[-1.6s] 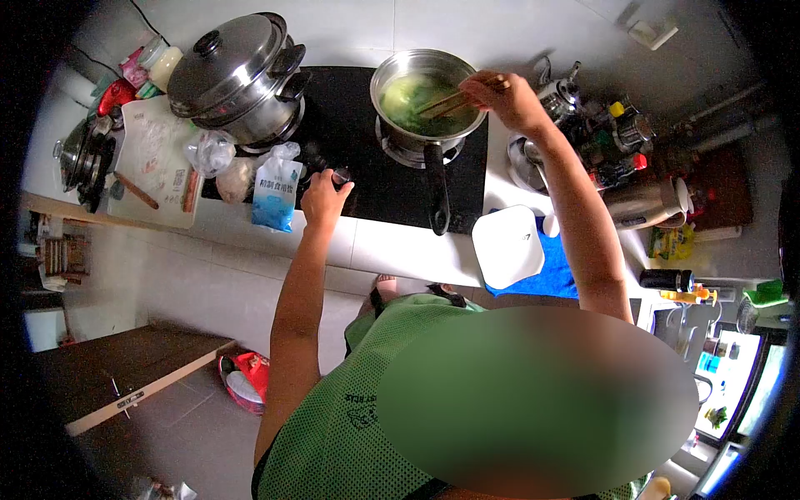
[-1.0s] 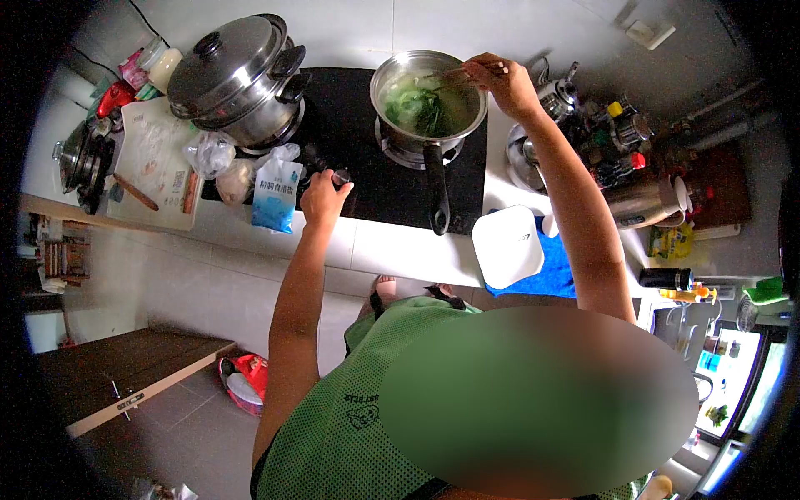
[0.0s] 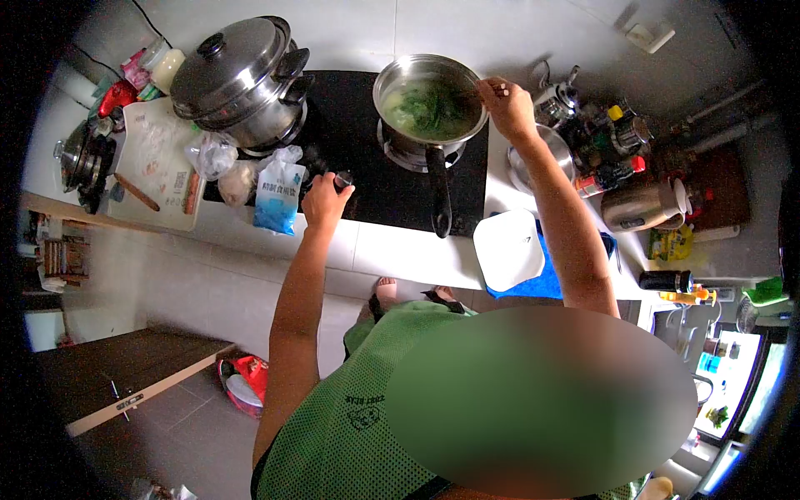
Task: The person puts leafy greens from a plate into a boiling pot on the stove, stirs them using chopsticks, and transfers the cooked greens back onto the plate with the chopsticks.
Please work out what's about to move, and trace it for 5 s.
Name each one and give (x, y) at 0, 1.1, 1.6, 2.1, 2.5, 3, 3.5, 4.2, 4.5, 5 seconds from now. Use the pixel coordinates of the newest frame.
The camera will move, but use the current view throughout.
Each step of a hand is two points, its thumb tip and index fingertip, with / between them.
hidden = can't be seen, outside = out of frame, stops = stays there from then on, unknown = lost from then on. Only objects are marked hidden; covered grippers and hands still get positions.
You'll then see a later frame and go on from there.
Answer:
wooden chopsticks: (472, 94) (467, 87) (438, 103) (485, 86) (456, 104) (436, 109) (483, 95) (443, 114) (485, 99) (470, 106)
right hand: (477, 81)/(480, 87) (472, 77)/(473, 78) (451, 81)/(447, 85) (494, 70)/(494, 75) (462, 93)/(461, 96) (449, 93)/(448, 98) (488, 84)/(491, 87) (453, 106)/(452, 106) (491, 88)/(489, 92) (483, 96)/(483, 97)

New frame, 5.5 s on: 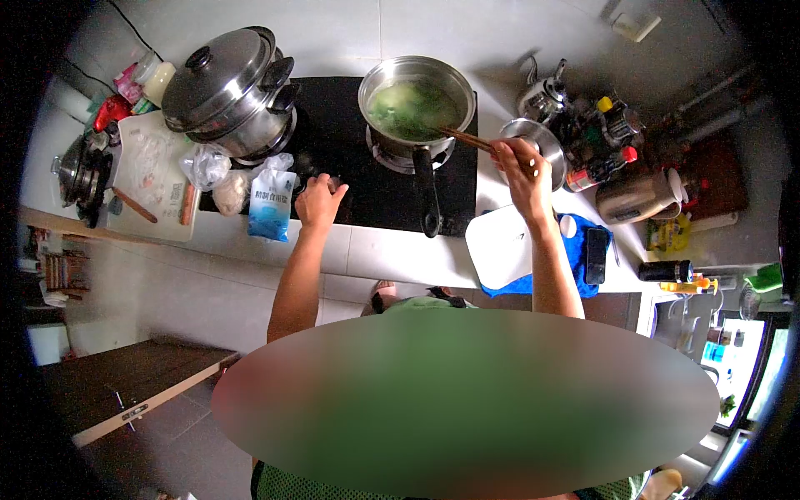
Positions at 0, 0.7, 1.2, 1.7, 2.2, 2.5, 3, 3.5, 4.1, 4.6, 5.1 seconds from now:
wooden chopsticks: (482, 145) (483, 157) (479, 161) (475, 165) (463, 161) (459, 158) stops
left hand: (343, 188)/(327, 180) (359, 207)/(357, 204) (360, 228)/(352, 219) (342, 202)/(328, 180) (336, 191)/(329, 183) stops
right hand: (500, 147)/(496, 147) (505, 172)/(498, 163) (495, 179)/(490, 169) (484, 184)/(481, 170) (475, 180)/(473, 166) (472, 177)/(470, 161) stops

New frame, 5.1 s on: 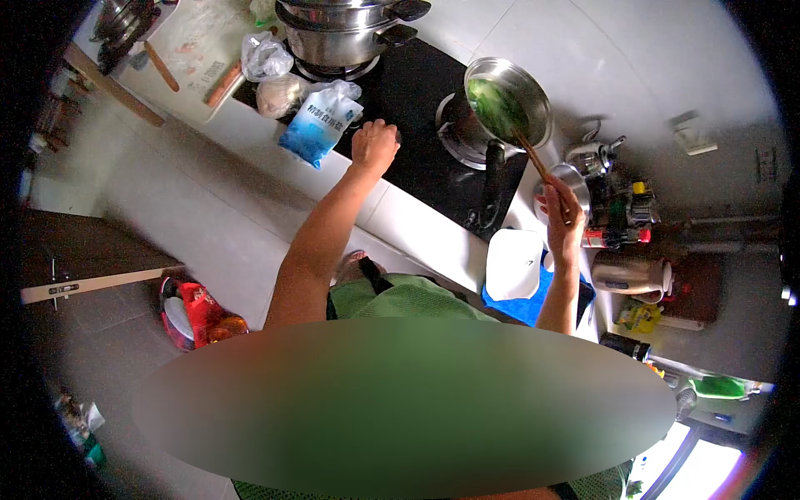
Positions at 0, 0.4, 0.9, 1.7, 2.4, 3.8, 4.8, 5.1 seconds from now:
wooden chopsticks: (541, 170) (545, 172) (545, 173) (545, 172) (548, 165) (576, 133) (542, 123) (571, 126)
left hand: (395, 145)/(389, 136) (396, 146)/(389, 135) (396, 145)/(390, 135) (396, 145)/(390, 134) (398, 156)/(394, 134) (436, 166)/(437, 152) (453, 181)/(450, 168) (455, 182)/(453, 169)
right hand: (551, 190)/(550, 177) (551, 192)/(550, 179) (552, 192)/(550, 180) (554, 190)/(551, 178) (568, 182)/(564, 171) (594, 131)/(587, 131) (557, 119)/(553, 118) (585, 123)/(579, 123)

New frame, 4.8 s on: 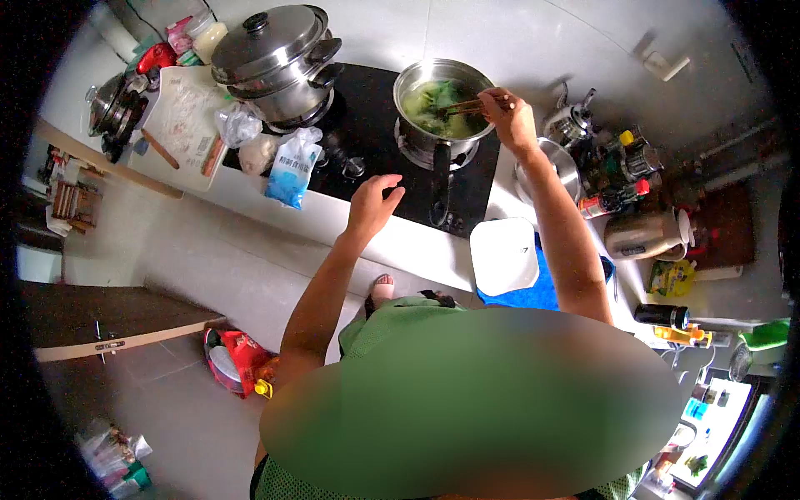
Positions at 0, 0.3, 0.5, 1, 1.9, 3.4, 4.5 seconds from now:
wooden chopsticks: (472, 106) (503, 97) (488, 103) (449, 111) (472, 110) (496, 113) (484, 91)
right hand: (484, 97)/(484, 97) (513, 88)/(512, 91) (495, 97)/(496, 99) (460, 102)/(458, 104) (472, 100)/(470, 100) (499, 98)/(500, 103) (485, 83)/(485, 87)

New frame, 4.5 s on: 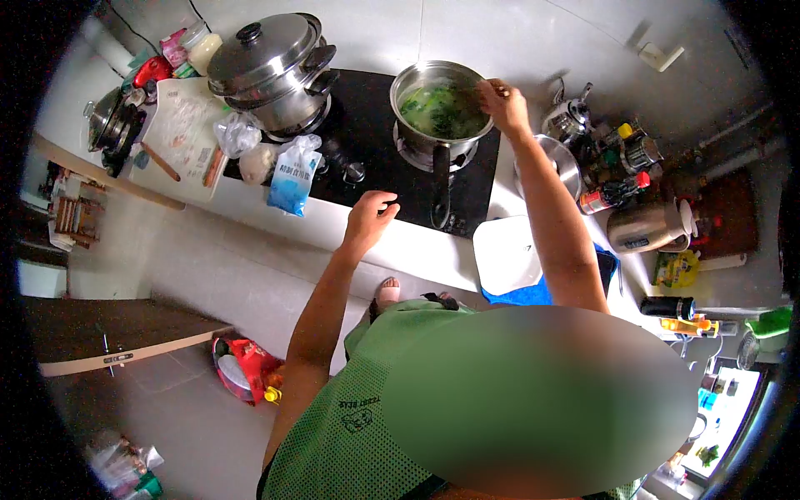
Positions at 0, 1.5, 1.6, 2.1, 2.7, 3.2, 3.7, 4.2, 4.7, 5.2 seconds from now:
wooden chopsticks: (480, 91) (492, 97) (494, 108) (548, 188) (543, 190) (551, 202) (551, 202) (543, 197) (540, 190) (559, 178)
left hand: (396, 207)/(393, 195) (397, 208)/(393, 197) (399, 209)/(395, 198) (397, 207)/(397, 199) (402, 217)/(401, 208) (408, 214)/(412, 218) (397, 237)/(406, 240) (391, 218)/(386, 211) (368, 198)/(367, 196) (360, 182)/(341, 167)
right hand: (481, 83)/(481, 87) (503, 90)/(501, 96) (509, 102)/(510, 106) (544, 198)/(547, 196) (535, 215)/(533, 195) (536, 227)/(532, 218) (495, 271)/(489, 264) (538, 210)/(534, 199) (529, 211)/(533, 197) (567, 177)/(566, 176)

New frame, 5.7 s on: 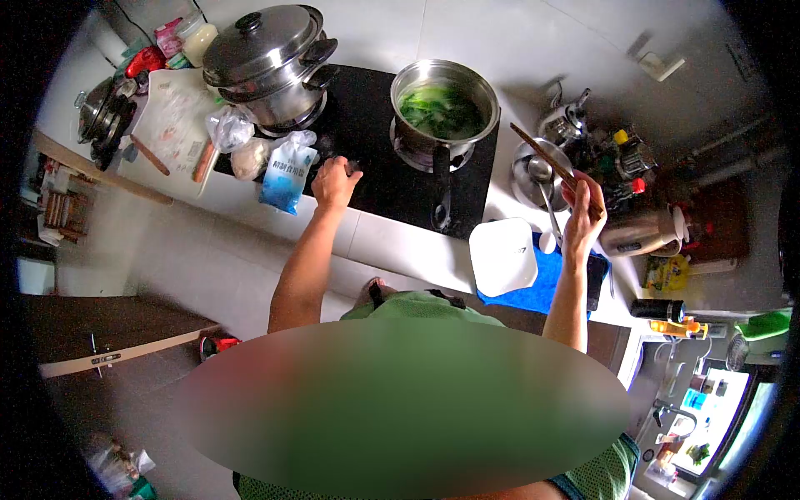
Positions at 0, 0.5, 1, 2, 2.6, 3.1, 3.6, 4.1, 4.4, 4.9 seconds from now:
wooden chopsticks: (550, 162) (532, 154) (521, 161) (510, 161) (510, 160) (508, 158) stops
right hand: (586, 183)/(576, 175) (569, 175)/(559, 167) (549, 173)/(540, 166) (536, 171)/(528, 166) (535, 170)/(527, 166) (531, 170)/(525, 166) (528, 169)/(521, 164) stops

